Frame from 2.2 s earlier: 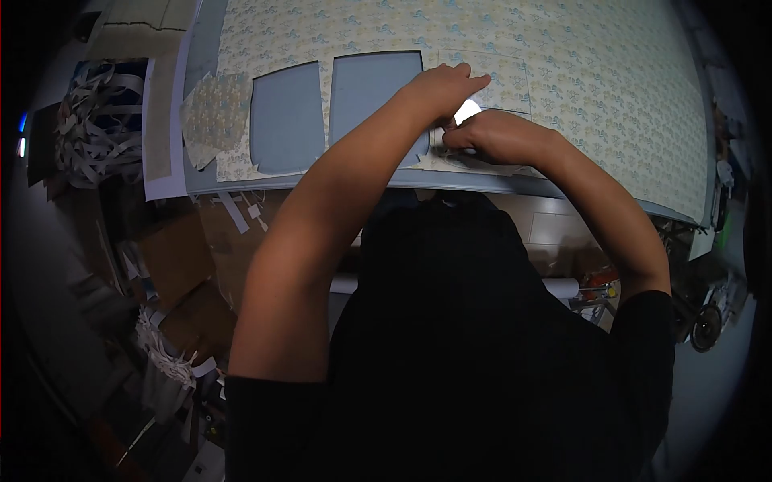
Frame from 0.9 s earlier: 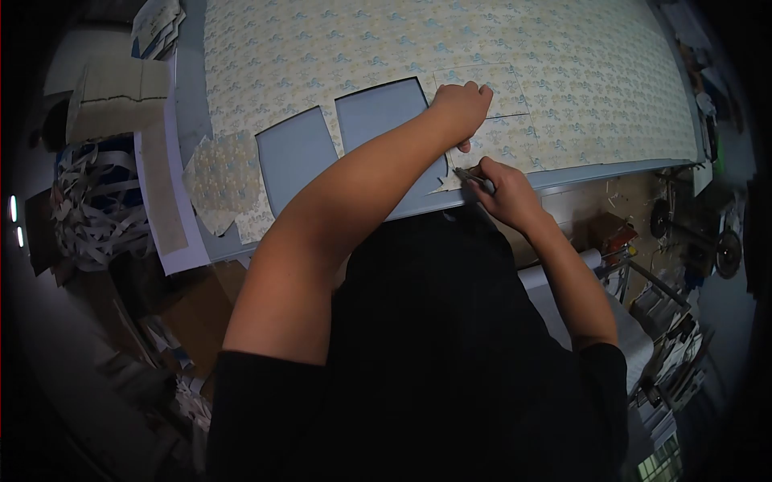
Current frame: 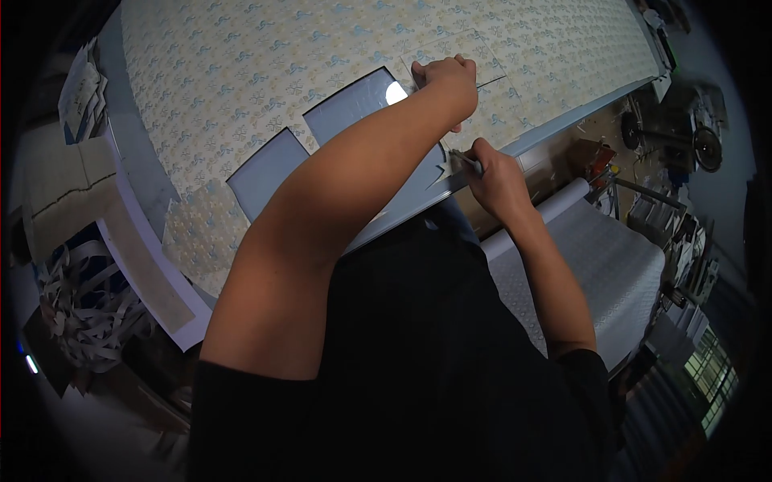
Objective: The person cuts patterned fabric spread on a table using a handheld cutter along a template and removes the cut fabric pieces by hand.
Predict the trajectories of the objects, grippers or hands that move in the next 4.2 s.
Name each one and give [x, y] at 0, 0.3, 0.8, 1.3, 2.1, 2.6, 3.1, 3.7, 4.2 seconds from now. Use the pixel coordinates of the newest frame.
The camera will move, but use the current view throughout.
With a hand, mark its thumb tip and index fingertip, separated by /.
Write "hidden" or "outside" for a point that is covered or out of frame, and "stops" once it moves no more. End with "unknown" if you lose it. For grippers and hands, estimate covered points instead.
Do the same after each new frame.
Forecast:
handheld utility cutter: [468, 161] [468, 160] [470, 160] [464, 156] [429, 95] [412, 67] [448, 109] [535, 80] [553, 65]
clear plastic template: [480, 88] [479, 89] [481, 87] [480, 87] [472, 88] [467, 88] [467, 90] [546, 61] [561, 44]
left hand: [453, 128]/[456, 62] [453, 129]/[456, 61] [454, 129]/[455, 60] [455, 129]/[454, 59] [430, 78]/[441, 47] [422, 57]/[432, 49] [418, 61]/[408, 52] [431, 74]/[428, 50] [449, 70]/[426, 59]
right hand: [466, 167]/[476, 159] [466, 166]/[475, 157] [469, 166]/[480, 160] [459, 159]/[470, 153] [424, 97]/[437, 91] [404, 67]/[417, 60] [434, 112]/[442, 94] [530, 85]/[535, 64] [549, 70]/[552, 51]

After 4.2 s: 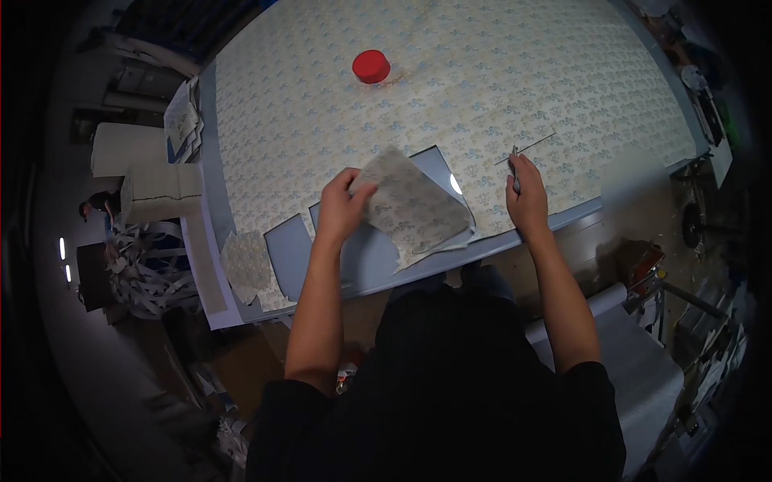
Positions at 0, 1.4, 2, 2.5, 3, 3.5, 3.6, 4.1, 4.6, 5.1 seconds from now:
handheld utility cutter: [515, 172] [517, 174] [457, 96] [401, 23] [579, 4] [567, 53] [548, 73] [506, 187] [558, 170] [547, 186]
clear plastic template: [525, 147] [521, 139] [466, 74] [406, 12] [586, 2] [574, 42] [557, 56] [514, 158] [507, 169] [503, 173]
cut patterned fabric piece: [408, 205] hidden [301, 204] stops
left hand: [381, 194]/[372, 182] [346, 18]/[323, 14] [398, 101]/[379, 80] [365, 125]/[329, 122] [385, 124]/[351, 120] [412, 119]/[377, 113] [432, 125]/[398, 111] [469, 190]/[451, 161] [511, 229]/[483, 194] [506, 231]/[472, 193]
right hand: [512, 178]/[513, 157] [512, 181]/[512, 162] [457, 113]/[452, 92] [406, 34]/[395, 21] [574, 5]/outside [565, 60]/[563, 43] [547, 80]/[543, 62] [507, 202]/[499, 177] [547, 191]/[548, 171] [537, 214]/[541, 193]

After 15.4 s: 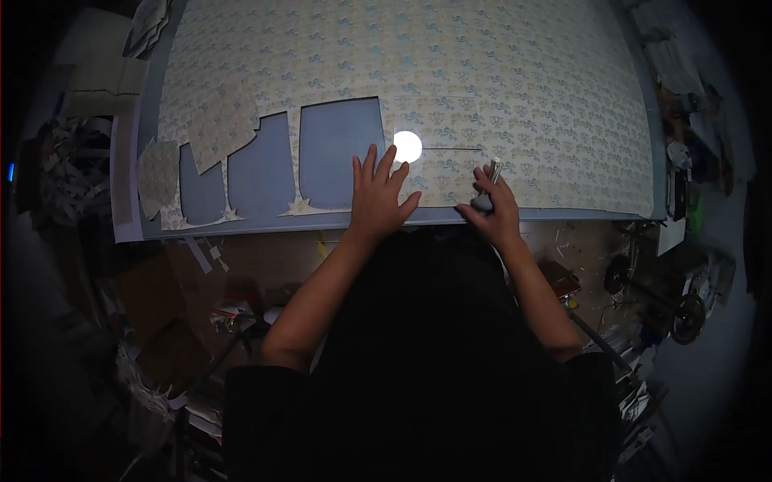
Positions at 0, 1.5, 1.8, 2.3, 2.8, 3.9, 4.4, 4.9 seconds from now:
handheld utility cutter: [489, 184] [502, 213] [495, 214] [492, 214] [492, 212] [489, 214] [497, 204] [492, 201]
left hand: [415, 195]/[404, 165] [453, 184]/[439, 154] [456, 179]/[449, 124] [454, 183]/[446, 125] [457, 194]/[449, 123] stops
right hand: [462, 203]/[476, 184] [495, 212]/[504, 207] [489, 219]/[499, 210] [488, 216]/[495, 211] [489, 215]/[495, 209] [484, 211]/[489, 206] [499, 206]/[500, 200] [498, 203]/[499, 197]

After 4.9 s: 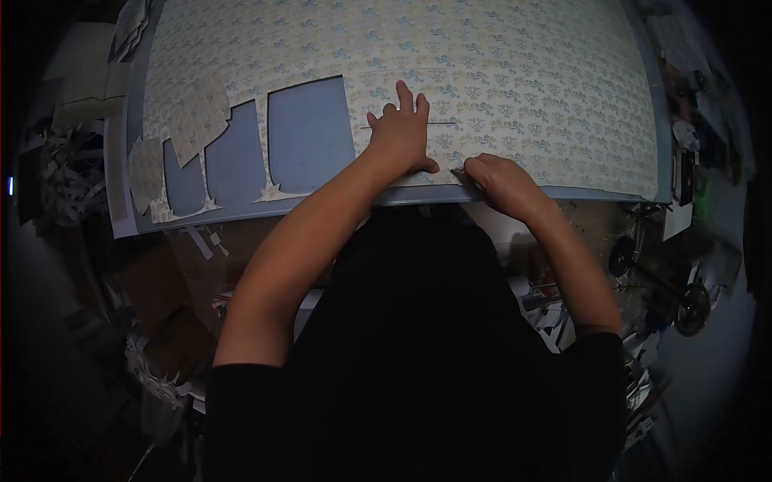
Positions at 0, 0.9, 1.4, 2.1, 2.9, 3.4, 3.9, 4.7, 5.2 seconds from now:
handheld utility cutter: [467, 178] [471, 179] [482, 173] [389, 150] [374, 171] [372, 176] [372, 176] [375, 158] [367, 171]
left hand: [432, 172]/[418, 97] [432, 174]/[418, 98] [431, 173]/[415, 102] [421, 179]/[401, 169] [430, 184]/[415, 168] [429, 185]/[410, 174] [430, 184]/[411, 170] [430, 180]/[404, 161] [438, 178]/[404, 158]
right hand: [474, 180]/[475, 175] [471, 182]/[468, 175] [477, 181]/[476, 169] [387, 154]/[382, 144] [380, 176]/[376, 166] [378, 179]/[376, 168] [376, 179]/[375, 168] [382, 161]/[371, 156] [376, 171]/[367, 165]

